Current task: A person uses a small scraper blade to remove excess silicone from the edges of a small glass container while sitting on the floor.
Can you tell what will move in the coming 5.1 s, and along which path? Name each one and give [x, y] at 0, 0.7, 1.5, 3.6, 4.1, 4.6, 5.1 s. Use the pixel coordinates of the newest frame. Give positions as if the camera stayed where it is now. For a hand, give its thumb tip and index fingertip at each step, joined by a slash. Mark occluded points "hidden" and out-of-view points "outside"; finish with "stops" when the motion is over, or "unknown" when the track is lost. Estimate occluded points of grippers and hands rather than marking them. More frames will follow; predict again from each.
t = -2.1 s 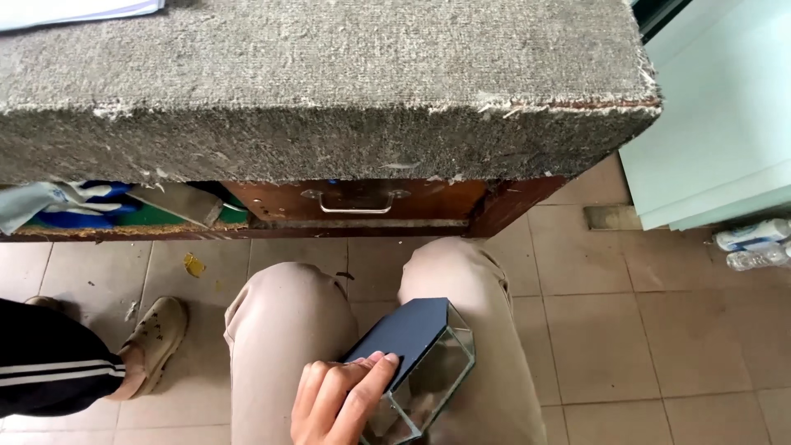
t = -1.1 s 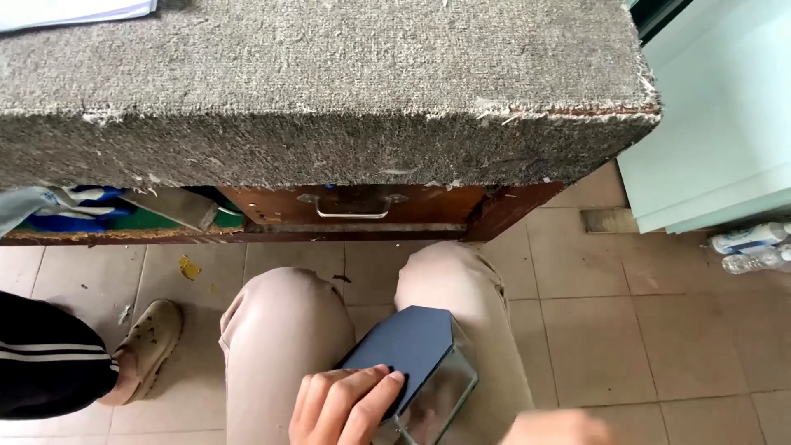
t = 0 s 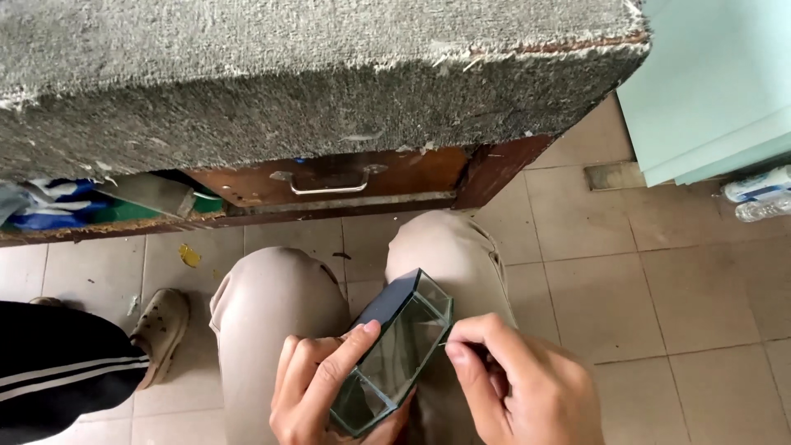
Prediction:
small hexagonal glass container with dark base: [391, 354] [389, 352] [400, 359] hidden hidden [414, 372] [395, 374]
small metal scraper blade: [446, 344] [450, 346] [453, 348] hidden hidden hidden [472, 354]
left hand: [407, 381]/[370, 324] [410, 386]/[375, 324] [410, 381]/[387, 328] unknown
right hand: [457, 355]/[456, 355] [434, 391]/[426, 400] [475, 382]/[481, 359] unknown

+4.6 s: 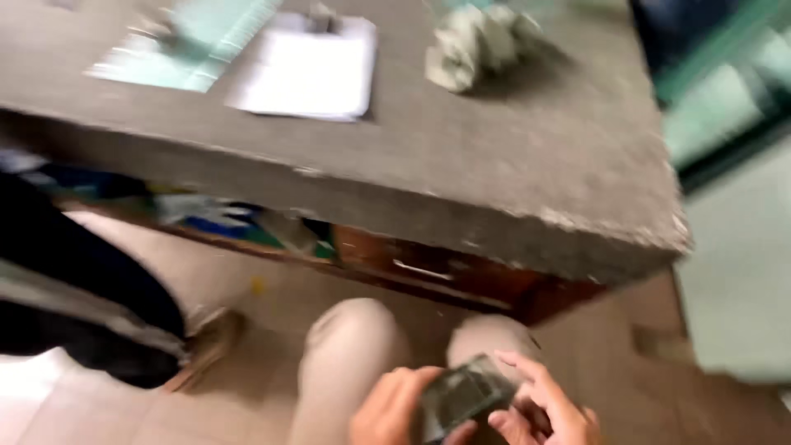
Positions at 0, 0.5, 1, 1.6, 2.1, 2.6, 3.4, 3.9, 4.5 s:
small hexagonal glass container with dark base: [465, 396] [450, 392] [453, 393] [457, 390] [453, 396] [452, 398] [439, 403] [455, 412] [453, 397]
small metal scraper blade: hidden [524, 388] [511, 393] hidden hidden [489, 354] [517, 379] [534, 394] [517, 376]
left hand: [474, 418]/[440, 374] [460, 422]/[425, 368] [453, 421]/[427, 379] [451, 413]/[435, 375] [464, 428]/[432, 373] [462, 429]/[436, 387] [401, 412]/[408, 388] [462, 443]/[429, 382] [436, 404]/[435, 392]
right hand: [492, 416]/[508, 359] [531, 398]/[527, 391] [520, 402]/[520, 397] outside/[486, 410] [526, 384]/[522, 378] [499, 354]/[494, 351] [525, 382]/[522, 322] [480, 429]/[482, 371] [516, 386]/[515, 372]

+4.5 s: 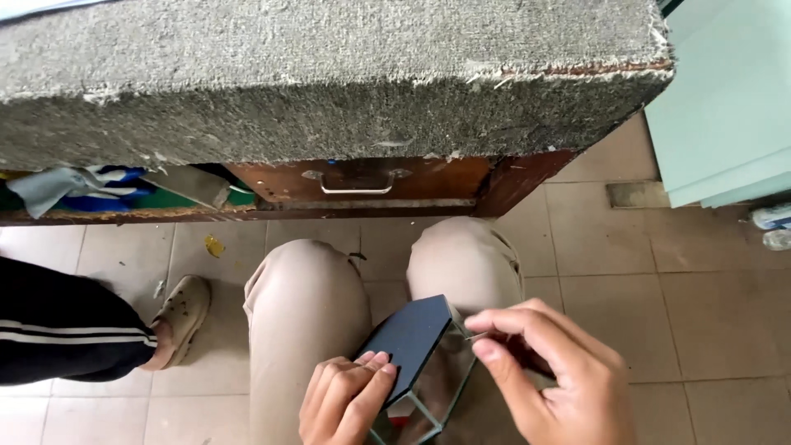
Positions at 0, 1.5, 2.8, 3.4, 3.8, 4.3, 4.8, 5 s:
small metal scraper blade: [478, 336] [464, 329] [450, 348] [448, 348] [445, 355] [452, 345] [446, 354] [482, 327]
right hand: [479, 347]/[475, 332] [475, 339]/[468, 327] [464, 351]/[461, 355] [460, 349]/[458, 357] [457, 355]/[456, 360] [461, 347]/[462, 348] [460, 354]/[458, 359] [486, 322]/[487, 335]

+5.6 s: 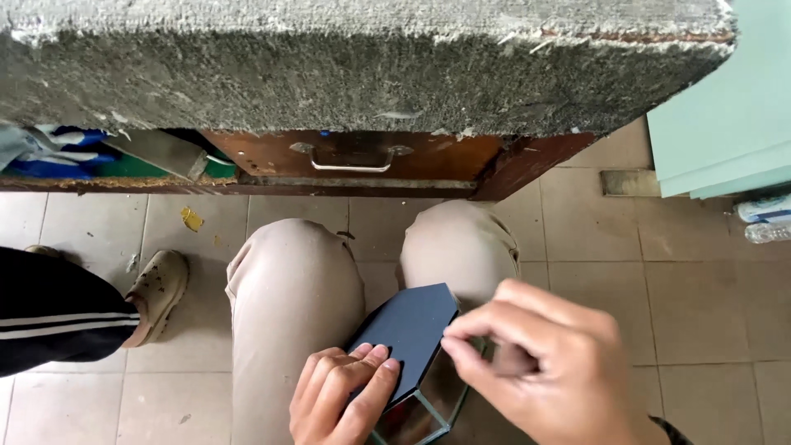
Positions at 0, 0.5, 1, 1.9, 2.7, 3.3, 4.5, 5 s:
small hexagonal glass container with dark base: [412, 358] [413, 359] [417, 363] [409, 365] [408, 369] [404, 421] outside outside
left hand: [402, 371]/[396, 362] [404, 373]/[400, 361] [401, 373]/[395, 359] [422, 399]/[377, 352] [420, 401]/[379, 352] outside/[374, 402] outside outside
right hand: [458, 347]/[456, 345] [453, 342]/[459, 348] [484, 297]/[484, 300] [509, 349]/[499, 310] [478, 389]/[471, 338] [571, 410]/[553, 416] outside outside

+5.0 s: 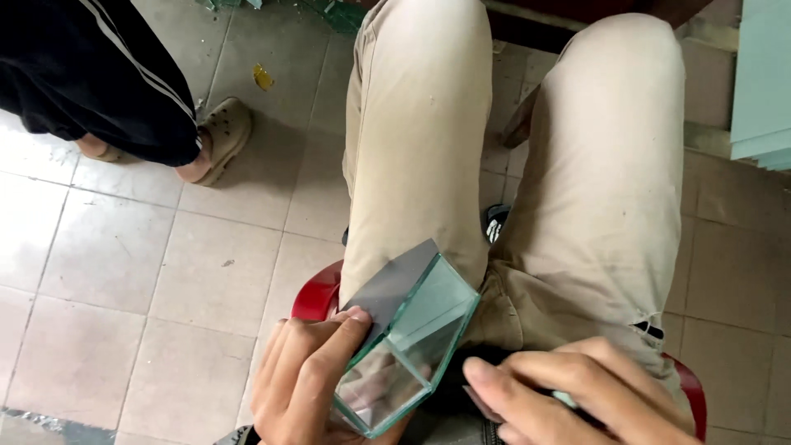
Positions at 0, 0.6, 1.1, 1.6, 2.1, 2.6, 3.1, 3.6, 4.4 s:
small hexagonal glass container with dark base: [403, 340] [406, 334] [404, 333] [398, 331] [416, 332] [460, 285] [582, 203] [576, 206] [568, 204]
small metal scraper blade: [480, 403] [450, 390] [455, 363] [460, 340] [596, 279] [506, 280] [598, 209] stops
left hand: [412, 380]/[362, 318] [416, 360]/[368, 309] [419, 361]/[365, 306] [415, 360]/[360, 307] [411, 385]/[372, 294] [474, 325]/[436, 249] [598, 236]/[558, 176] [597, 235]/[553, 179] [589, 234]/[544, 180]
right hand: [486, 421]/[466, 378] [458, 404]/[451, 384] [466, 373]/[460, 353] [472, 354]/[467, 329] [608, 300]/[611, 276] [536, 295]/[526, 288] [627, 218]/[616, 203] [622, 224]/[617, 203] [619, 218]/[620, 204]

